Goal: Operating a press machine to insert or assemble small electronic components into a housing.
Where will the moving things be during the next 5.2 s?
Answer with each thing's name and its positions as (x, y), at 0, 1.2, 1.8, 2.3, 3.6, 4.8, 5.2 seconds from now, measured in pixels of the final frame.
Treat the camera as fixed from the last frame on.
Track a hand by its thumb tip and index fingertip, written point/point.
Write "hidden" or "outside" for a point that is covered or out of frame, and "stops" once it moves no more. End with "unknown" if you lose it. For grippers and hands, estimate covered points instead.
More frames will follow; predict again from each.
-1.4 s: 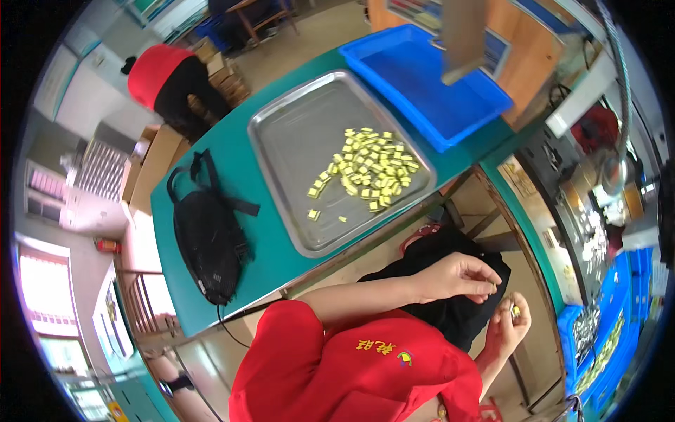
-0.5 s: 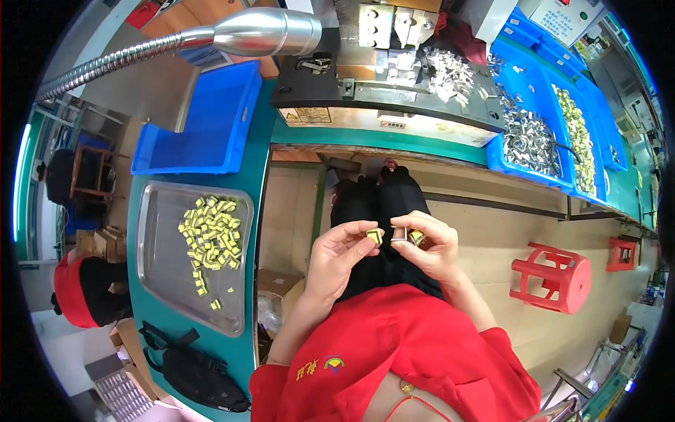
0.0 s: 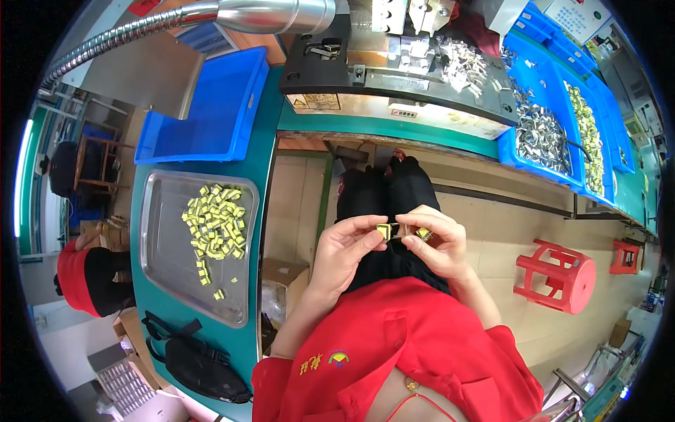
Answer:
small yellow transformer: (384, 231) (393, 233) (390, 226) (391, 223) (379, 207) hidden hidden
small yellow transformer: (423, 233) (419, 238) (431, 231) (438, 218) (412, 211) hidden hidden
left hand: (377, 234)/(381, 217) (388, 236)/(388, 215) (390, 233)/(380, 208) (390, 232)/(387, 227) (377, 220)/(375, 197) (269, 243)/(257, 225) (231, 263)/(223, 251)
right hand: (403, 241)/(399, 218) (399, 242)/(393, 224) (403, 239)/(403, 216) (411, 220)/(410, 201) (388, 222)/(384, 196) (427, 66)/(423, 54) (421, 65)/(426, 50)

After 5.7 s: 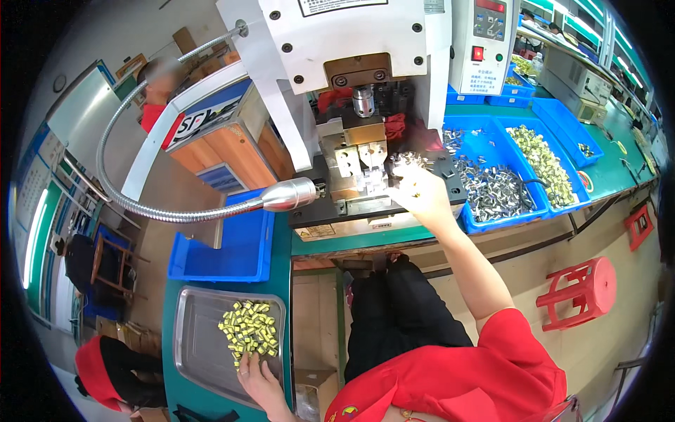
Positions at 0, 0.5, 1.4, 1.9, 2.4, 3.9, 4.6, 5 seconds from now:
small yellow transformer: (416, 193) (519, 196) hidden hidden hidden hidden hidden hidden
small yellow transformer: hidden hidden hidden (319, 337) (392, 309) (382, 316) (390, 321) (386, 308)
left hand: (262, 365)/(254, 357) (256, 360)/(251, 355) (254, 364)/(245, 358) (321, 343)/(315, 331) (392, 316)/(394, 302) (375, 320)/(378, 309) (388, 326)/(388, 312) (389, 317)/(381, 295)
right hand: (392, 192)/(396, 178) (505, 192)/(506, 184) (440, 173)/(444, 164) (477, 176)/(473, 161) (444, 292)/(436, 275) (399, 321)/(392, 305) (394, 328)/(387, 314) (393, 317)/(392, 301)

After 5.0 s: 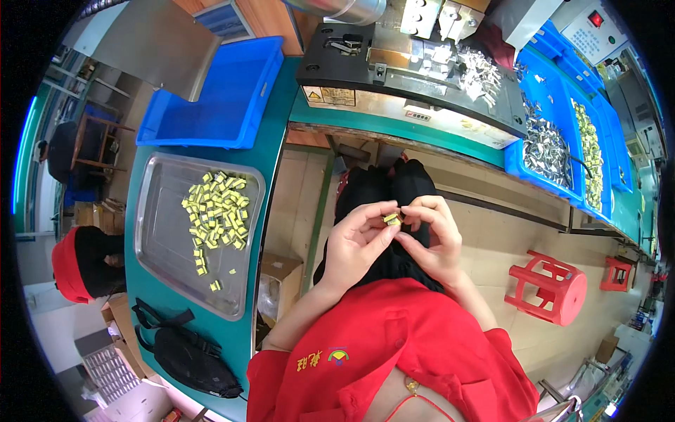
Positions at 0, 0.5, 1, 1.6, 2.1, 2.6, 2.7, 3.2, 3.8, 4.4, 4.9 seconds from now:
small yellow transformer: hidden hidden hidden hidden hidden (420, 192) (428, 183) hidden hidden (509, 111) (525, 115)
small yellow transformer: (392, 219) (396, 226) (402, 222) (392, 210) (378, 202) (387, 198) (393, 189) hidden hidden hidden hidden
left hand: (392, 232)/(390, 202) (389, 237)/(382, 200) (395, 235)/(398, 216) (390, 215)/(388, 204) (377, 208)/(373, 198) (381, 212)/(379, 198) (389, 210)/(386, 179) (258, 241)/(231, 219) (227, 268)/(218, 257) (223, 278)/(217, 270) (220, 283)/(213, 274)
right hand: (396, 234)/(404, 215) (401, 237)/(403, 228) (406, 229)/(405, 214) (430, 157)/(435, 141) (438, 73)/(445, 67) (387, 213)/(385, 200) (396, 199)/(394, 189) (442, 71)/(440, 61) (442, 67)/(446, 53) (491, 104)/(492, 99) (510, 110)/(513, 104)

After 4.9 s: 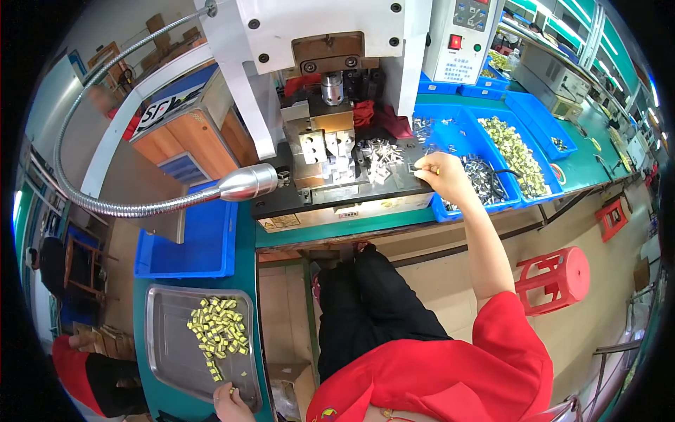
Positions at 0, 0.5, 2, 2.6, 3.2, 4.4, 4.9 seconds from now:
left hand: (235, 390)/(227, 384) (240, 392)/(230, 386) (360, 318)/(359, 315) (354, 340)/(354, 336) (352, 322)/(346, 321) (356, 330)/(349, 323) (357, 327)/(351, 322)
right hand: (419, 173)/(421, 166) (441, 152)/(440, 142) (369, 302)/(357, 284) (361, 316)/(354, 294) (373, 313)/(364, 296) (379, 309)/(369, 296) (379, 309)/(370, 297)

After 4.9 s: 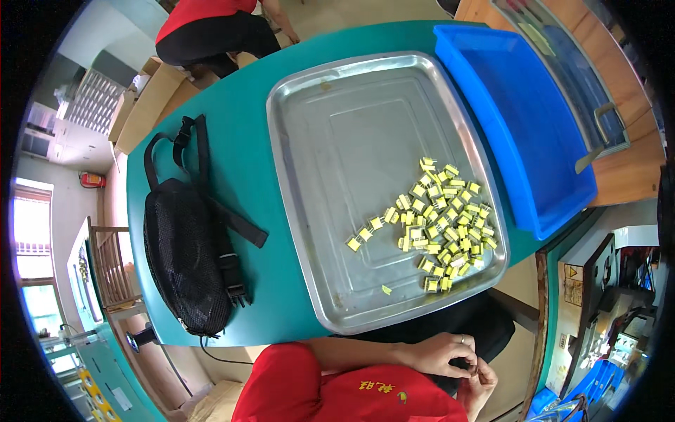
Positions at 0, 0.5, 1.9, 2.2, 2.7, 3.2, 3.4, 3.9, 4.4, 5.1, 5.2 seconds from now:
left hand: (465, 376)/(468, 366) (467, 374)/(465, 370) (461, 359)/(460, 353) (458, 361)/(462, 357) (459, 363)/(464, 360) (456, 365)/(462, 362) (455, 367)/(460, 364) (453, 372)/(455, 368) (452, 374)/(454, 370) (464, 378)/(466, 370) (462, 377)/(464, 370)
right hand: (473, 376)/(480, 360) (465, 381)/(475, 362) (464, 361)/(466, 349) (462, 360)/(466, 346) (462, 362)/(469, 346) (458, 364)/(466, 348) (459, 366)/(466, 349) (458, 370)/(465, 353) (458, 373)/(465, 356) (462, 380)/(475, 366) (459, 380)/(472, 367)

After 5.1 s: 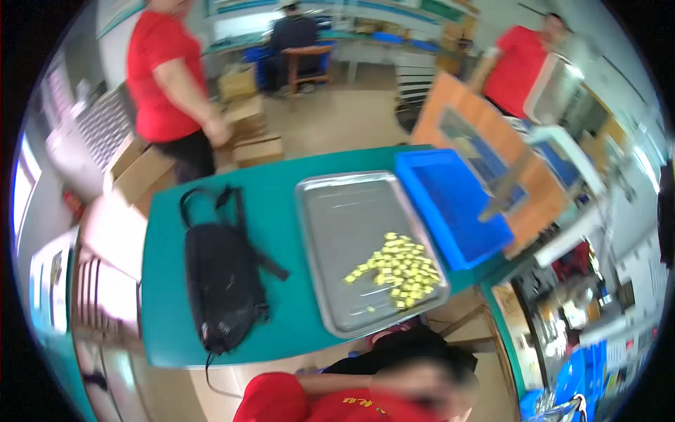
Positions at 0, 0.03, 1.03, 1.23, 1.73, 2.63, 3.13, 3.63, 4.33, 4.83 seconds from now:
small yellow transformer: hidden hidden (449, 396) (447, 389) (452, 380) (452, 366) (446, 351) (451, 344) (466, 347) (465, 347)
small yellow transformer: hidden hidden (425, 377) (420, 371) (412, 364) (443, 281) (441, 276) (439, 272) (440, 269) hidden
small silver metal clip: hidden hidden hidden hidden (443, 372) (445, 356) (439, 341) (445, 334) (460, 335) hidden
left hand: (443, 391)/(442, 387) (440, 391)/(440, 387) (438, 391)/(442, 388) (435, 386)/(438, 382) (430, 376)/(437, 367) (446, 288)/(454, 283) (437, 265)/(440, 265) (434, 268)/(441, 267) (436, 265)/(442, 262) (456, 283)/(460, 280)
right hand: (442, 402)/(450, 388) (440, 400)/(447, 388) (439, 387)/(444, 379) (436, 381)/(440, 372) (438, 374)/(444, 363) (439, 361)/(446, 349) (432, 346)/(438, 334) (437, 338)/(443, 327) (453, 338)/(460, 329) (453, 338)/(459, 329)

